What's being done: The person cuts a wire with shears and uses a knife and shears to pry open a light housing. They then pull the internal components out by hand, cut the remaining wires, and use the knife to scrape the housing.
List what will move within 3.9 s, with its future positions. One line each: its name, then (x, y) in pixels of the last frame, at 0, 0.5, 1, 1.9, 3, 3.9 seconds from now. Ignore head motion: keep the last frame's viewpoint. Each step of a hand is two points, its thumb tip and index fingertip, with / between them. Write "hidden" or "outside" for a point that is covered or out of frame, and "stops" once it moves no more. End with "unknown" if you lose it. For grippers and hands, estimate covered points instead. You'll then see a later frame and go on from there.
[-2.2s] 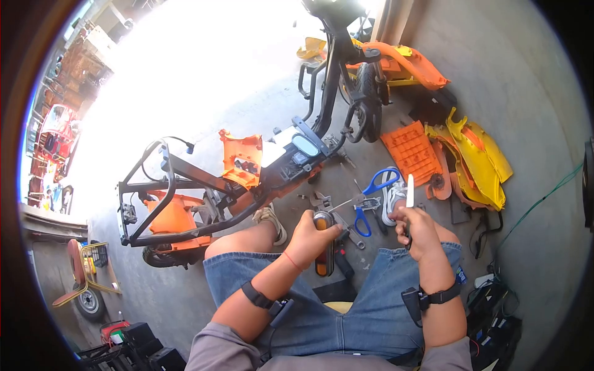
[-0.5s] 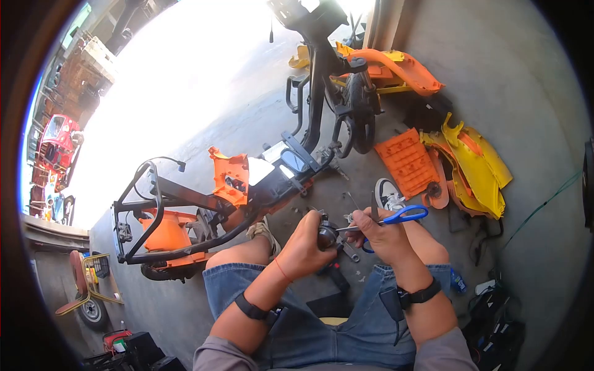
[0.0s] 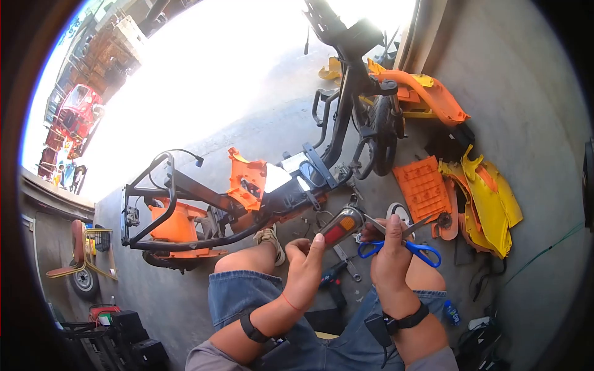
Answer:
oval red and amber light housing: (340, 228) (296, 229) (288, 229) (295, 232) (283, 224) (264, 215)
blue-handled scissors: (394, 242) (358, 270) (352, 259) (358, 260) (347, 253) (331, 253)
left hand: (320, 235)/(310, 240) (294, 212)/(308, 218) (292, 215)/(301, 222) (297, 216)/(305, 223) (287, 208)/(296, 210) (272, 201)/(282, 201)
right hand: (398, 216)/(376, 223) (345, 254)/(338, 252) (331, 243)/(326, 253) (335, 246)/(331, 251) (329, 246)/(326, 237) (342, 274)/(331, 247)

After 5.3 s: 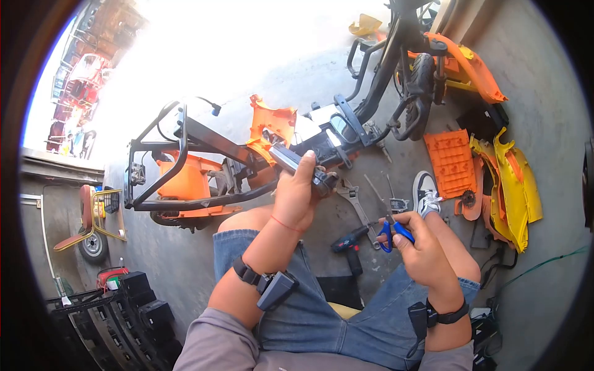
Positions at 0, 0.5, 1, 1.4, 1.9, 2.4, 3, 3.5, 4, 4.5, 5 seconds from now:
oval red and amber light housing: (300, 167) (374, 180) (382, 188) (375, 193) (366, 191) (351, 185) (343, 180) (350, 181) (339, 173) (335, 168) (334, 169)
blue-handled scissors: (388, 221) (408, 189) (403, 177) (390, 172) (427, 186) (399, 239) (383, 250) (381, 246) (370, 243) (361, 232) (360, 229)
left hand: (310, 154)/(313, 157) (382, 203)/(355, 169) (366, 182)/(369, 173) (367, 185)/(361, 172) (354, 180)/(358, 169) (347, 175)/(353, 166) (345, 174)/(342, 163) (354, 187)/(341, 166) (348, 176)/(335, 161) (346, 173)/(321, 155) (342, 175)/(316, 154)
right hand: (392, 237)/(389, 223) (405, 199)/(406, 191) (401, 182)/(402, 174) (390, 181)/(389, 175) (428, 198)/(430, 177) (412, 261)/(402, 235) (396, 266)/(384, 251) (395, 258)/(385, 246) (381, 262)/(377, 246) (366, 264)/(372, 244) (363, 263)/(372, 241)

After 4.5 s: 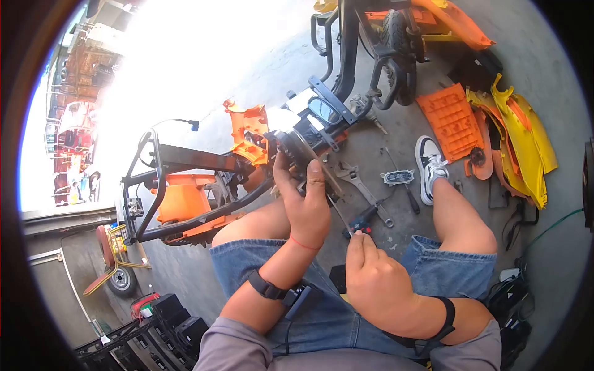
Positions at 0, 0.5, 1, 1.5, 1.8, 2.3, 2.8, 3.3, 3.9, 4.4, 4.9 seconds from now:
oval red and amber light housing: (305, 160) (304, 162) (295, 157) (300, 151) (318, 156) (326, 156) (319, 159) (320, 162) (301, 164) (293, 166) (302, 160)
blue-handled scissors: (347, 225) (344, 222) (335, 218) (347, 214) (377, 229) (387, 234) (390, 219) (380, 218) (346, 230) (334, 232) (345, 226)
left hand: (316, 164)/(289, 149) (312, 167)/(282, 150) (303, 161)/(274, 144) (298, 147)/(290, 135) (307, 153)/(310, 142) (334, 167)/(316, 140) (321, 160)/(316, 148) (322, 162)/(315, 149) (299, 157)/(289, 148) (286, 158)/(280, 154) (291, 153)/(296, 147)
right hand: (359, 259)/(361, 236) (354, 259)/(360, 234) (335, 269)/(346, 228) (357, 266)/(357, 225) (402, 260)/(388, 239) (410, 252)/(394, 233) (404, 234)/(397, 211) (382, 226)/(392, 212) (348, 252)/(355, 240) (328, 256)/(332, 245) (342, 247)/(345, 237)

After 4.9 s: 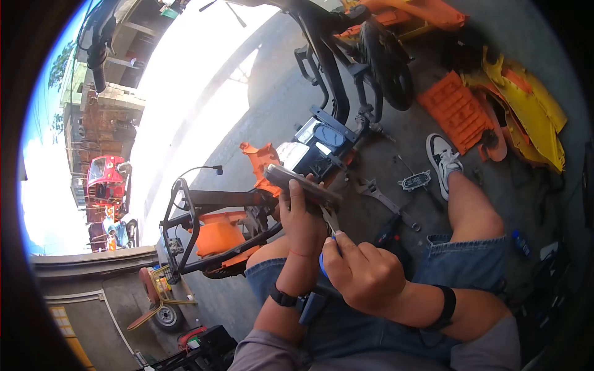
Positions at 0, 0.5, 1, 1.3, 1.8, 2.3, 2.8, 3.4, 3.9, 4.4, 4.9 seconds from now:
oval red and amber light housing: (303, 185) (303, 185) (296, 186) (294, 186) (298, 183) (295, 183) (243, 243) (210, 262) (216, 251) (212, 247) (210, 252)
blue-handled scissors: (333, 234) (344, 233) (335, 234) (330, 234) (334, 233) (330, 229) (285, 303) (249, 281) (244, 282) (246, 279) (245, 277)
left hand: (291, 182)/(298, 176) (323, 197)/(309, 177) (314, 193)/(299, 179) (313, 191)/(300, 180) (317, 187)/(303, 177) (316, 191)/(300, 177) (266, 251)/(246, 234) (228, 262)/(201, 253) (236, 253)/(209, 244) (233, 249)/(208, 240) (230, 251)/(204, 243)
right hand: (334, 251)/(334, 242) (347, 251)/(349, 243) (334, 258)/(332, 255) (329, 258)/(326, 256) (331, 257)/(330, 251) (336, 259)/(329, 247) (298, 321)/(290, 313) (271, 312)/(253, 287) (319, 179)/(324, 162) (322, 174)/(336, 159) (320, 169)/(338, 154)

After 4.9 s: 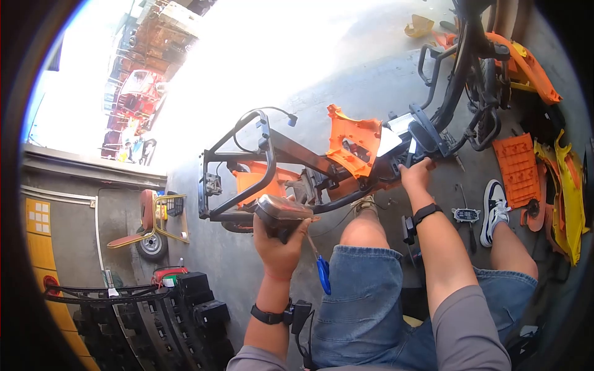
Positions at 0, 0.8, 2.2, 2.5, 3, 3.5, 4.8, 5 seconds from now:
oval red and amber light housing: (282, 213) (285, 224) (287, 231) (303, 221) (334, 229) (313, 233) (284, 221) (305, 229)
blue-handled scissors: (318, 258) (326, 273) (329, 285) (324, 262) (325, 245) (326, 253) (331, 275) (331, 275)
black-handled knife: (410, 155) (320, 167) (246, 236) (262, 221) (297, 211) (289, 257) (256, 254) (346, 191)
left hand: (308, 220)/(279, 201) (316, 229)/(290, 210) (325, 248)/(277, 234) (336, 258)/(317, 242) (328, 254)/(320, 235) (340, 255)/(326, 241) (318, 220)/(306, 195) (319, 230)/(313, 201)
right hand: (404, 167)/(426, 161) (295, 241)/(304, 199) (283, 236)/(294, 215) (300, 229)/(307, 201) (324, 239)/(337, 211) (314, 250)/(308, 219) (292, 257)/(300, 220) (333, 253)/(353, 199)

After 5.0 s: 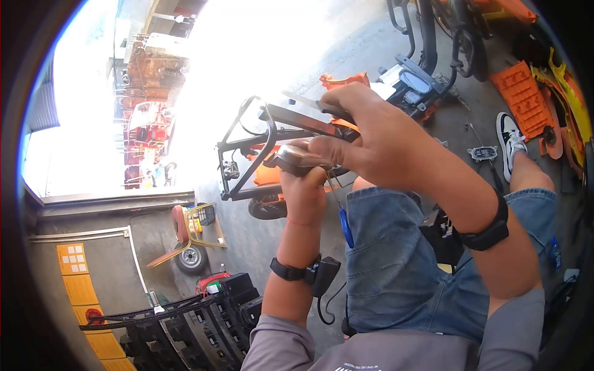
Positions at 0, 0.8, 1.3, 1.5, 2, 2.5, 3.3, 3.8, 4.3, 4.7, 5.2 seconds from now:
oval red and amber light housing: (299, 158) (303, 166) (305, 166) (306, 165) (305, 169) (304, 169) (302, 166) (296, 170) stops
blue-handled scissors: (343, 211) (348, 209) (349, 205) (350, 203) (348, 205) (348, 205) (349, 201) (347, 201) (348, 213) (344, 210) (349, 209)
black-handled knife: (316, 105) (358, 180) (377, 164) (363, 172) (363, 170) (364, 168) (363, 171) (365, 187) (279, 143) (263, 164) (263, 158)
left hand: (320, 168)/(309, 142) (323, 179)/(304, 147) (330, 174)/(306, 144) (332, 171)/(306, 146) (325, 177)/(307, 147) (325, 184)/(306, 147) (320, 186)/(298, 146) (318, 177)/(289, 150) (312, 166)/(299, 141) (326, 166)/(303, 144) (304, 186)/(294, 146)
right hand: (313, 154)/(324, 111) (402, 185)/(391, 173) (403, 166)/(402, 156) (398, 170)/(394, 162) (392, 170)/(391, 161) (391, 169)/(389, 159) (390, 173)/(386, 170) (385, 190)/(382, 182) (306, 170)/(280, 128) (313, 170)/(284, 156) (320, 166)/(291, 160)

